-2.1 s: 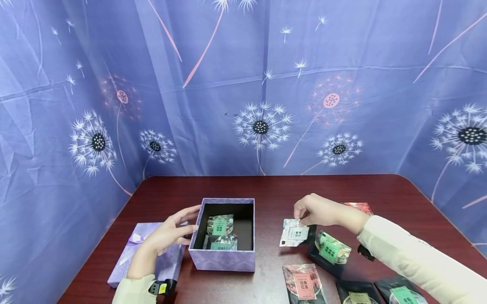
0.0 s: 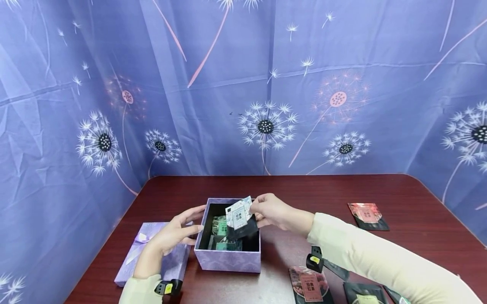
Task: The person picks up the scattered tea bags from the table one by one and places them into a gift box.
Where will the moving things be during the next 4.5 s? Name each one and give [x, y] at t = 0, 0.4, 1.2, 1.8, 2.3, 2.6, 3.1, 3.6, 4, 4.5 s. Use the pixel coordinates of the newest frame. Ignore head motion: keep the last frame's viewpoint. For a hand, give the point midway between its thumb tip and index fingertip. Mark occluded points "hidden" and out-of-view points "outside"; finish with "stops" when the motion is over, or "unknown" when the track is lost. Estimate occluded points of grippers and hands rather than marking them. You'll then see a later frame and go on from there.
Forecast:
white and black tea bag: [240, 218] [231, 218] [222, 221] [223, 225] [225, 229] stops
right hand: [253, 212] [242, 213] [238, 217] [237, 223] [238, 212] [248, 202] [279, 184] [319, 168] [351, 164] [373, 178]

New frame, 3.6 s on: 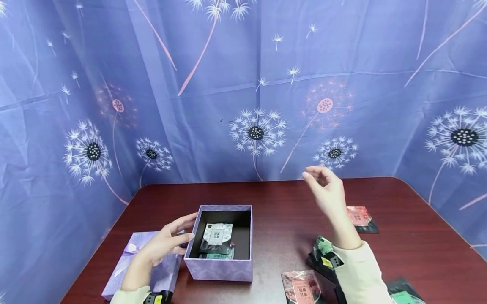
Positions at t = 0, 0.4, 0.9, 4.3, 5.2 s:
bright red and black tea bag: [361, 219] [361, 219] [361, 219] [327, 200] [286, 189]
right hand: [308, 172] [338, 168] [361, 180] [333, 191] [290, 177]

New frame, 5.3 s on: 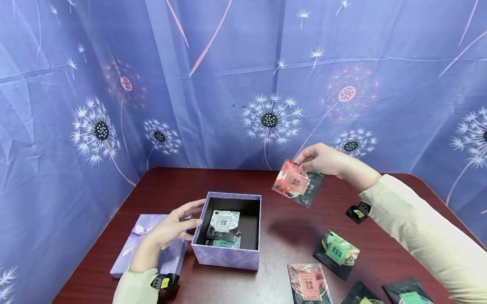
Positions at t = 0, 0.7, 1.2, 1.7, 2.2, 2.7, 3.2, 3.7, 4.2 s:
bright red and black tea bag: [298, 183] [260, 188] [238, 206] [227, 231] [222, 239] stops
right hand: [299, 169] [262, 172] [238, 191] [228, 218] [223, 229] [222, 219] [246, 221] [286, 240] [309, 270]

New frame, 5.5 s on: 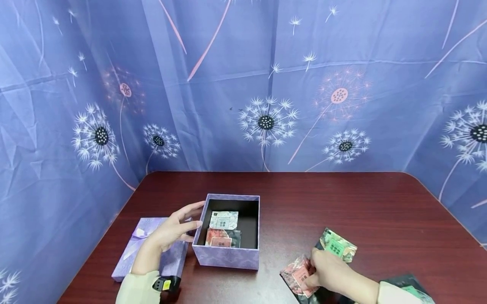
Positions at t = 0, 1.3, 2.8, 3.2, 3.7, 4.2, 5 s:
brownish pink and black tea bag: [304, 279] [305, 271] [295, 227] [281, 215] [255, 213] [238, 214] [222, 217]
right hand: [312, 278] [318, 266] [307, 223] [293, 210] [267, 209] [250, 210] [233, 213]

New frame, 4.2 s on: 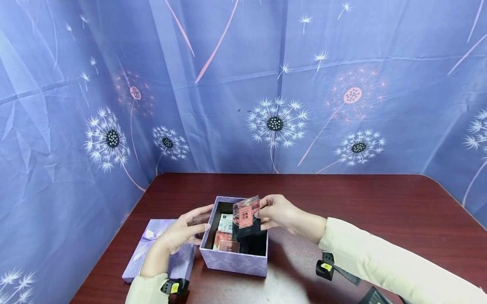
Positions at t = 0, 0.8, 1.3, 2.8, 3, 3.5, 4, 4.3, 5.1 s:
brownish pink and black tea bag: [247, 218] [230, 220] [226, 225] [231, 230] stops
light green and black tea bag: [346, 274] [346, 274] [346, 274] [346, 274] [346, 274] [346, 274] [355, 268] [360, 264] [356, 256]
right hand: [258, 214] [241, 217] [238, 223] [324, 207] [330, 214] [347, 233] unknown

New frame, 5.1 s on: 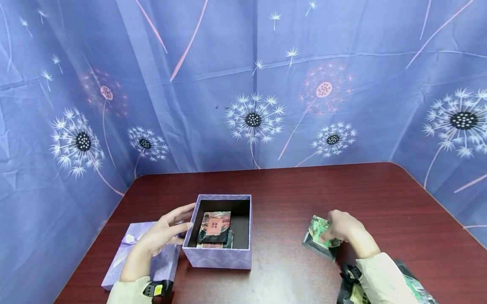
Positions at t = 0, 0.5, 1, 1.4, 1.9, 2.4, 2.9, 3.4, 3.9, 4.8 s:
light green and black tea bag: [323, 236] [319, 224] [315, 218] [311, 218] [305, 219] [302, 219] [296, 211] [265, 201] [236, 203] [214, 235]
right hand: [327, 235] [326, 220] [322, 212] [321, 212] [315, 211] [311, 208] [299, 198] [266, 188] [235, 191] [214, 223]

